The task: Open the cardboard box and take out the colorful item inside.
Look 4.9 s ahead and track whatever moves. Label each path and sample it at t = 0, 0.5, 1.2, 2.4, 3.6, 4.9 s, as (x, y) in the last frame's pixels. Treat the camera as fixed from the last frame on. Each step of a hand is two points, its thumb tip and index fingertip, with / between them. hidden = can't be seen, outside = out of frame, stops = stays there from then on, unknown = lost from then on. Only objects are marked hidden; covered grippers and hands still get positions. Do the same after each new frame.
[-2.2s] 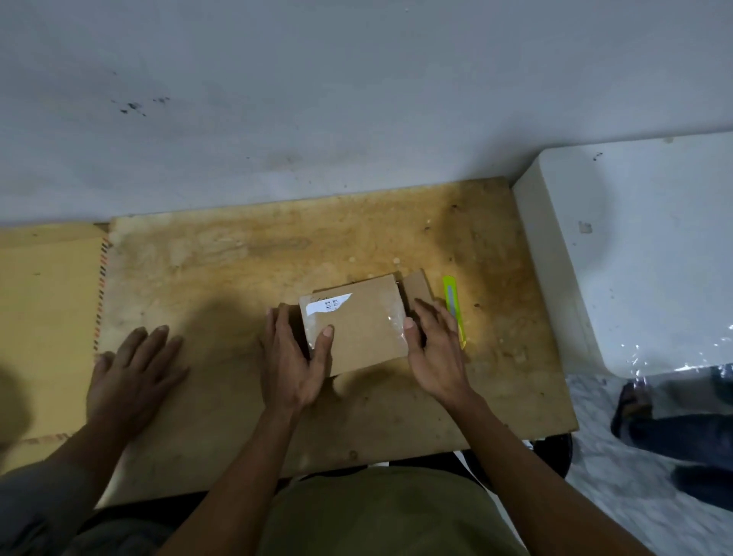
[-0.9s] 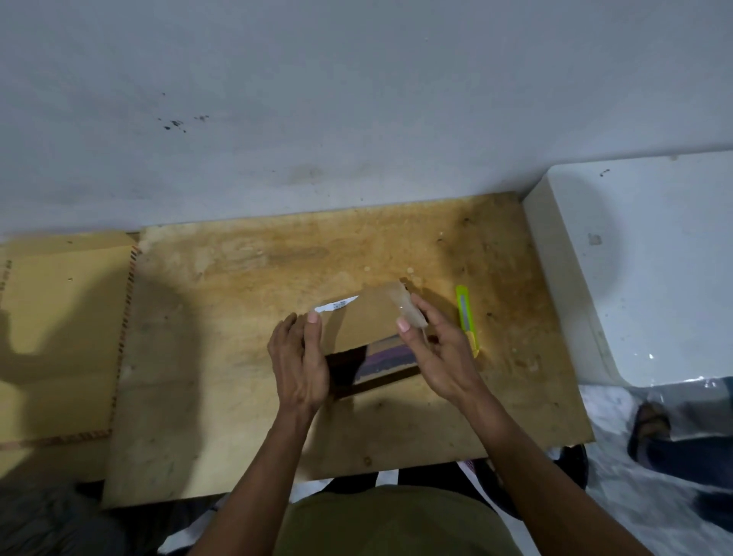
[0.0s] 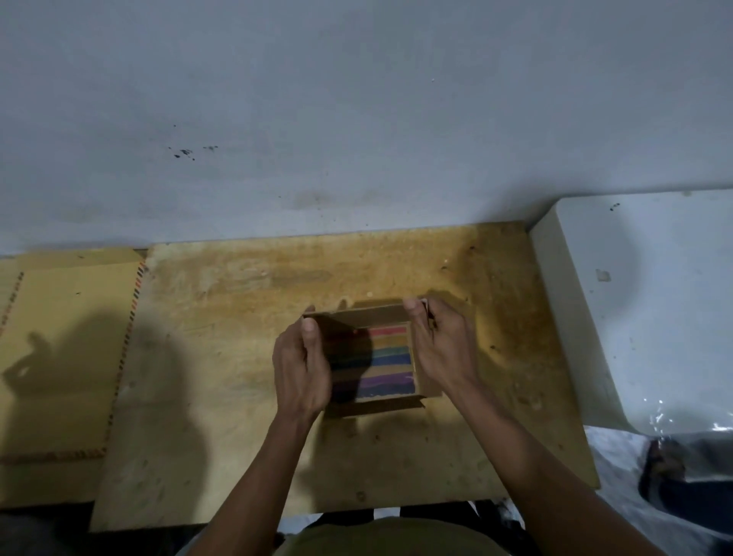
small cardboard box with rainbow stripes inside: (368, 359) (368, 334) (370, 337) (354, 364) (350, 376) (356, 368)
left hand: (309, 315)/(341, 322) (330, 264)/(292, 246) (352, 303)/(323, 270) (345, 403)/(304, 367) (315, 402)/(301, 368) (337, 391)/(340, 370)
right hand: (412, 296)/(413, 325) (400, 245)/(419, 215) (390, 294)/(405, 266) (389, 395)/(416, 359) (392, 394)/(405, 363) (382, 384)/(383, 362)

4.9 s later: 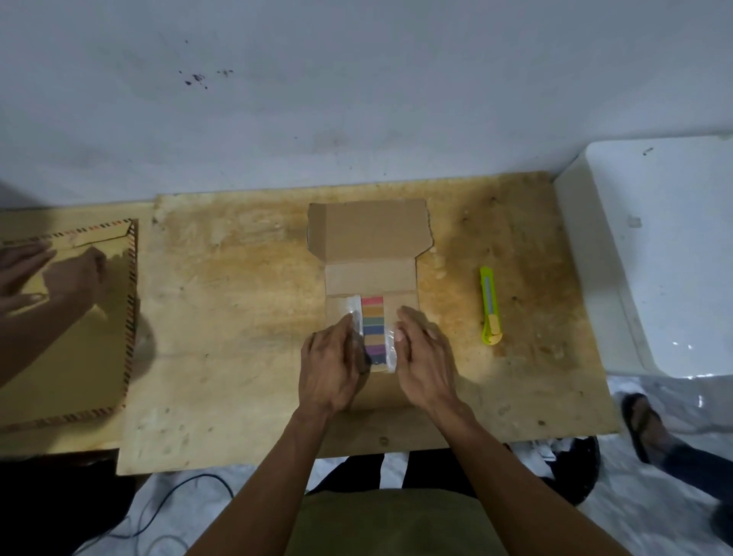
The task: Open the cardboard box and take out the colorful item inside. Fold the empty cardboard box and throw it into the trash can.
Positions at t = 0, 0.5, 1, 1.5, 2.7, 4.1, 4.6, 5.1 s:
small cardboard box with rainbow stripes inside: (372, 315) (374, 308) (373, 297) (370, 311) (377, 336) (383, 374) (381, 382) (383, 398)
left hand: (354, 336)/(356, 318) (322, 261)/(305, 244) (318, 242)/(297, 228) (283, 238)/(316, 243) (331, 281)/(319, 262) (335, 328)/(339, 331) (337, 334)/(338, 339) (338, 360)/(335, 360)
right hand: (400, 330)/(400, 311) (420, 261)/(427, 241) (416, 235)/(437, 219) (445, 241)/(428, 241) (409, 276)/(420, 258) (414, 313)/(413, 314) (410, 315)/(414, 315) (415, 350)/(416, 339)

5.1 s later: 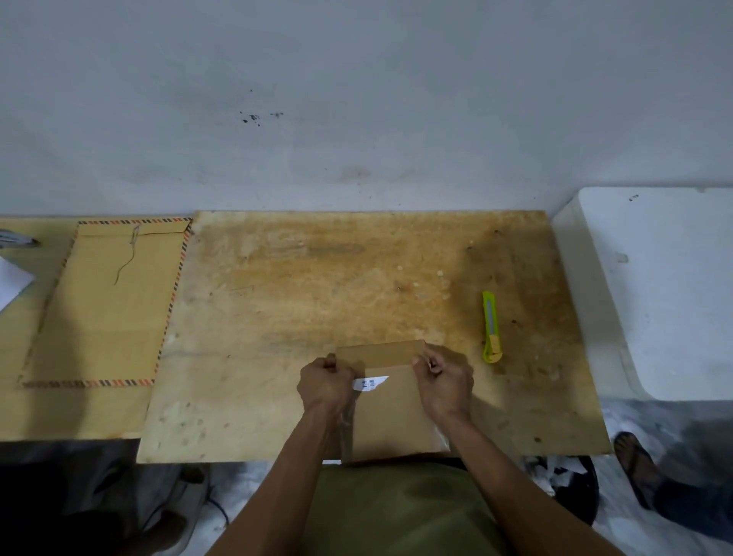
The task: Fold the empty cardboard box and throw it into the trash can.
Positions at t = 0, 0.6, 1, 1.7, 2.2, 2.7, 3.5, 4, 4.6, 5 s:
small cardboard box with rainbow stripes inside: (389, 404) (386, 401) (384, 405) (384, 379) (387, 377) (386, 378) (441, 386) (592, 494) outside outside
left hand: (350, 367)/(348, 366) (355, 376)/(353, 362) (364, 391)/(351, 362) (371, 369)/(353, 337) (371, 364)/(354, 335) (366, 360)/(349, 337) (424, 361)/(397, 322) (592, 459)/(576, 414) outside/(608, 544) outside
right hand: (421, 360)/(423, 351) (415, 375)/(423, 364) (403, 392)/(420, 361) (395, 373)/(409, 341) (400, 369)/(410, 341) (402, 363)/(420, 344) (476, 356)/(500, 333) (644, 516)/(699, 487) outside outside

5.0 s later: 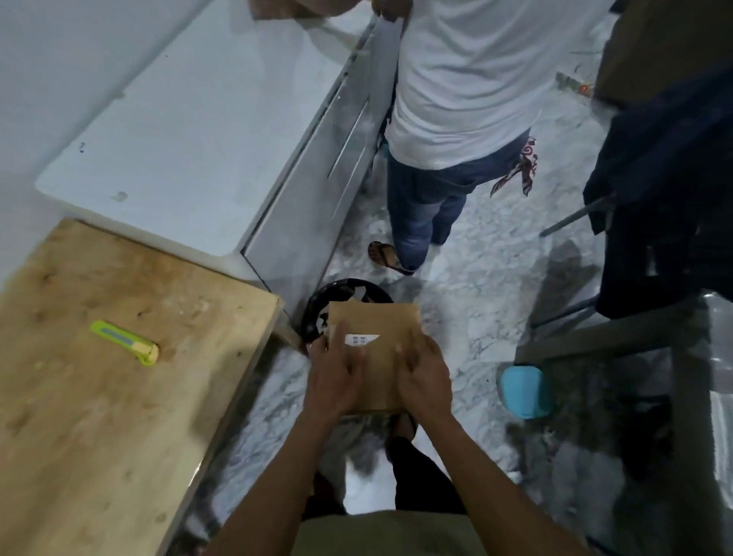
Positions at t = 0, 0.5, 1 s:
small cardboard box with rainbow stripes inside: (374, 355) (363, 342) (353, 330)
left hand: (361, 352)/(340, 317) (346, 330)/(338, 340) (345, 330)/(332, 322)
right hand: (402, 346)/(418, 322) (380, 330)/(389, 318) (367, 324)/(374, 310)

